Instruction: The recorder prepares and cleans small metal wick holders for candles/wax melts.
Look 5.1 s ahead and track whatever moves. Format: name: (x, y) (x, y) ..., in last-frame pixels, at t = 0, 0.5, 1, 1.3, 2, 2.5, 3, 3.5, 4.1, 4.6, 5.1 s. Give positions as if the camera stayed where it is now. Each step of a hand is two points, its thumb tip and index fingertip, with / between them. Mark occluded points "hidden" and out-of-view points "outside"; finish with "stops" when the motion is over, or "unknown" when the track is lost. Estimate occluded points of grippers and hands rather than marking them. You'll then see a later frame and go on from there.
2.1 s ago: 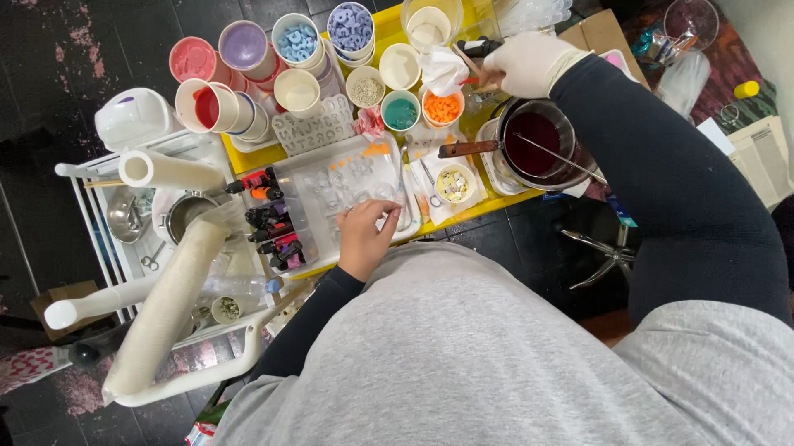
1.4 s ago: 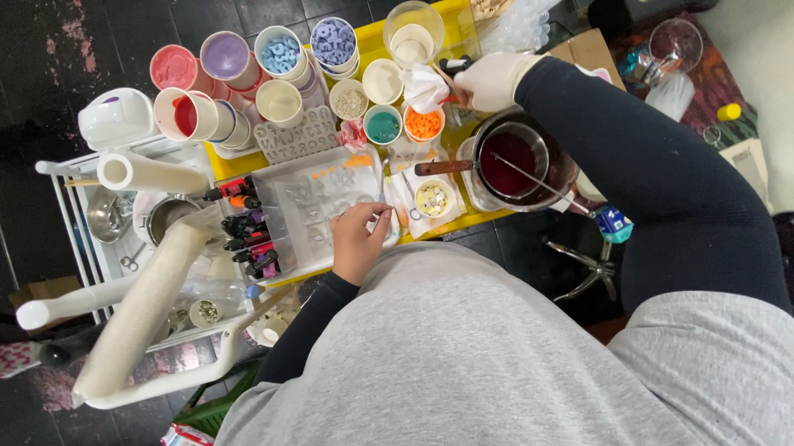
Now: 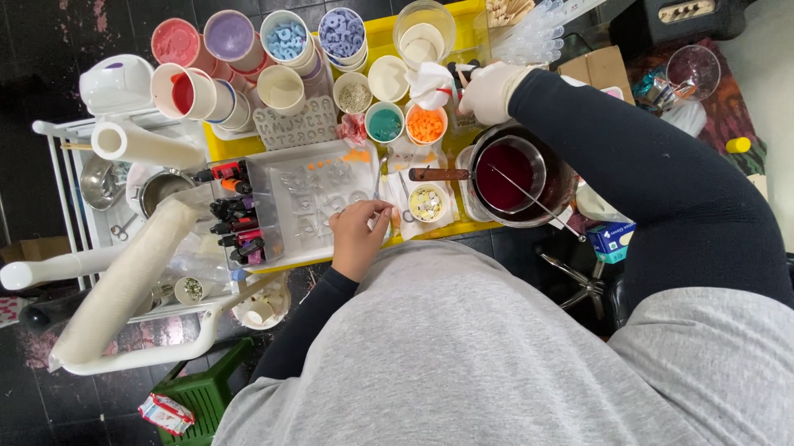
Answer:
bunch of short wicks with metal tabs: hidden hidden hidden hidden hidden hidden (383, 201) (358, 213) (359, 216) stops
left hand: (388, 213)/(390, 212) (389, 212)/(389, 211) (389, 211)/(391, 210) (388, 211)/(389, 210) (386, 213)/(388, 210) (360, 169)/(382, 156) (367, 175)/(385, 169) (334, 191)/(354, 184) (340, 197)/(359, 189) stops
right hand: (483, 110)/(461, 115) (477, 98)/(465, 91) (472, 116)/(459, 110) (470, 123)/(457, 117) (481, 119)/(465, 112) (448, 141)/(449, 120) (415, 163)/(418, 138) (469, 123)/(465, 118) (480, 125)/(480, 109) (477, 132)/(479, 118) (467, 163)/(457, 103)

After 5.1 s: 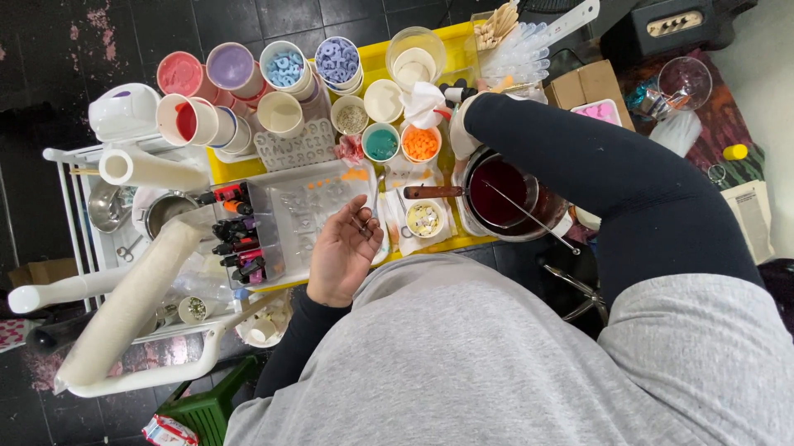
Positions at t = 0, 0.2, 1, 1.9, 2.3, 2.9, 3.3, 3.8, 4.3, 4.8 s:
bunch of short wicks with metal tabs: (362, 227) (362, 225) (366, 227) (364, 225) (365, 222) (359, 220) (364, 206) (405, 168) (392, 189) (366, 200)
left hand: (343, 208)/(362, 201) (344, 209)/(363, 201) (345, 208)/(367, 200) (347, 207)/(369, 197) (348, 205)/(370, 195) (343, 204)/(363, 195) (348, 186)/(366, 176) (390, 134)/(422, 126) (376, 160)/(406, 148) (346, 176)/(376, 165)
right hand: (462, 174)/(450, 117) (449, 179)/(445, 120) (450, 176)/(449, 121) (464, 159)/(460, 150) (466, 154)/(457, 144) (467, 131)/(461, 136) (471, 115)/(460, 126) (429, 140)/(412, 138) (404, 190)/(393, 180) (445, 123)/(456, 111)

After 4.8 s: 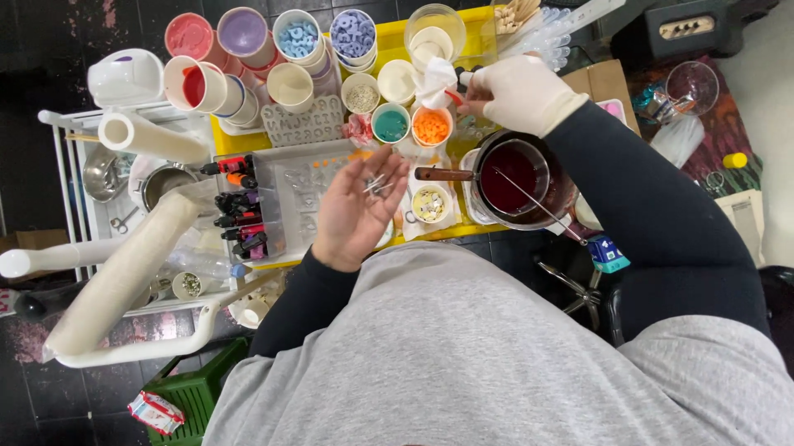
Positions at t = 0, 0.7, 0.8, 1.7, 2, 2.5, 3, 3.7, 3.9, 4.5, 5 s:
bunch of short wicks with metal tabs: (376, 186) (354, 195) (352, 195) (383, 187) (373, 192) (358, 199) (353, 201) (355, 203) stops
orange spatula with wooden handle: (497, 87) (497, 87) (497, 87) (497, 87) (497, 87) (497, 87) (497, 87) (475, 82) (473, 82) (458, 96) (456, 95)
left hand: (357, 160)/(388, 150) (334, 173)/(360, 159) (333, 174)/(359, 160) (366, 163)/(399, 153) (393, 157)/(420, 146) (337, 174)/(354, 171) (333, 177)/(354, 172) (335, 179)/(357, 173) (336, 179)/(358, 172) (342, 177)/(364, 171) (342, 177)/(366, 169)
right hand: (461, 109)/(472, 97) (468, 143)/(475, 137) (471, 146)/(475, 138) (464, 101)/(442, 92) (413, 195)/(392, 175) (462, 135)/(465, 123) (458, 146)/(477, 136) (472, 160)/(470, 133) (467, 164)/(476, 142) (459, 166)/(479, 142) (459, 158)/(475, 138)

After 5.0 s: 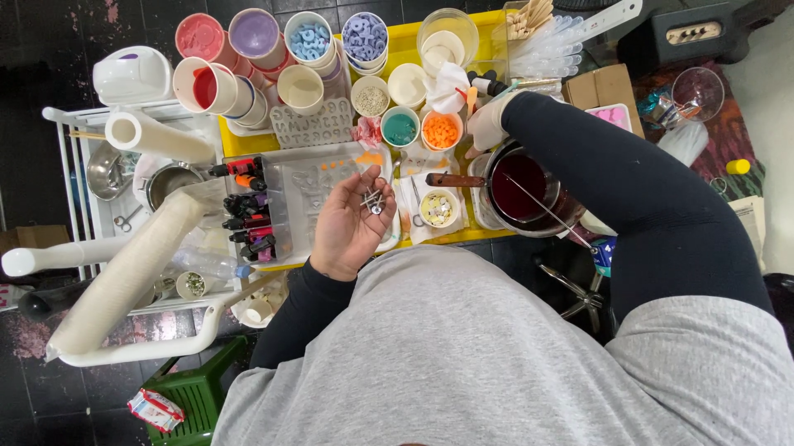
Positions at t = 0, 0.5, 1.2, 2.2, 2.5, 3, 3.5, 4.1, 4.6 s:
bunch of short wicks with metal tabs: (371, 201) (374, 200) (375, 200) (395, 176) (416, 175) (369, 213) (334, 233) (275, 257) (284, 262)
left hand: (353, 177)/(377, 170) (356, 175)/(379, 169) (358, 174)/(381, 168) (380, 151)/(404, 143) (401, 152)/(431, 143) (364, 182)/(383, 185) (324, 201)/(332, 215) (272, 225)/(284, 206) (280, 223)/(296, 218)
right hand: (468, 159)/(483, 140) (475, 149)/(475, 141) (486, 141)/(477, 131) (497, 109)/(485, 108) (456, 156)/(446, 148) (381, 218)/(356, 214) (357, 222)/(351, 207) (386, 222)/(375, 214) (379, 225)/(376, 216)

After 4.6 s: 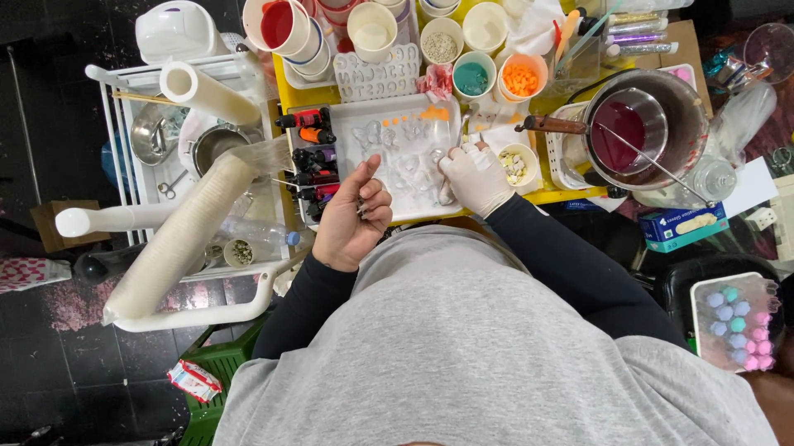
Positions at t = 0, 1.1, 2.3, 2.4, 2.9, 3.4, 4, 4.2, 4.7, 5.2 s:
small clear plastic candle cup: (438, 159) (452, 178) (447, 179) stops
short wick with metal tab: hidden (422, 171) (446, 187) (444, 185) stops
left hand: (360, 165)/(376, 160) (407, 169)/(440, 163) (426, 181)/(465, 174) (427, 181)/(465, 169) (429, 181)/(463, 171) (429, 184)/(462, 180) (429, 185)/(461, 181) (429, 186)/(461, 180) (428, 186)/(456, 183) (430, 181)/(460, 176)
right hand: (448, 179)/(446, 168) (476, 186)/(459, 172) (453, 205)/(470, 194) (451, 205)/(463, 194) (446, 201)/(452, 191) (449, 200)/(451, 193) (455, 201)/(451, 194) (459, 202)/(451, 195) (453, 200)/(448, 193) (454, 190)/(456, 178)

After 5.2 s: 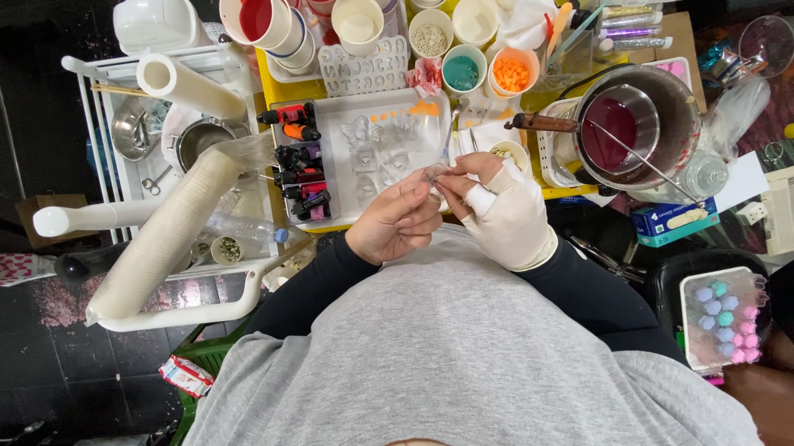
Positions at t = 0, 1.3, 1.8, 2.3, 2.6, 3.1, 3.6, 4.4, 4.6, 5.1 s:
bunch of short wicks with metal tabs: hidden hidden hidden hidden hidden hidden (376, 201) (397, 202) (399, 206) hidden
small clear plastic candle cup: (434, 176) (433, 181) (428, 181) (430, 178) (430, 169) (418, 149) stops
short wick with metal tab: (432, 181) (429, 182) (426, 181) (427, 181) (431, 170) (426, 159) (421, 149) stops
short wick with metal tab: hidden hidden hidden hidden hidden hidden hidden (416, 201) (442, 180) (437, 185)
left hand: (421, 181)/(452, 175) (413, 177)/(447, 176) (409, 176)/(434, 181) (411, 176)/(430, 188) (391, 165)/(427, 176) (351, 185)/(389, 183) (360, 166)/(397, 154) (387, 163)/(428, 154) (391, 167)/(430, 162) (417, 182)/(441, 187)
right hand: (445, 190)/(447, 178) (442, 193)/(444, 184) (445, 196)/(438, 173) (430, 202)/(435, 173) (426, 190)/(434, 161) (418, 161)/(416, 135) (437, 161)/(437, 146) (417, 211)/(421, 197) (428, 191)/(431, 184) (441, 188)/(450, 184)

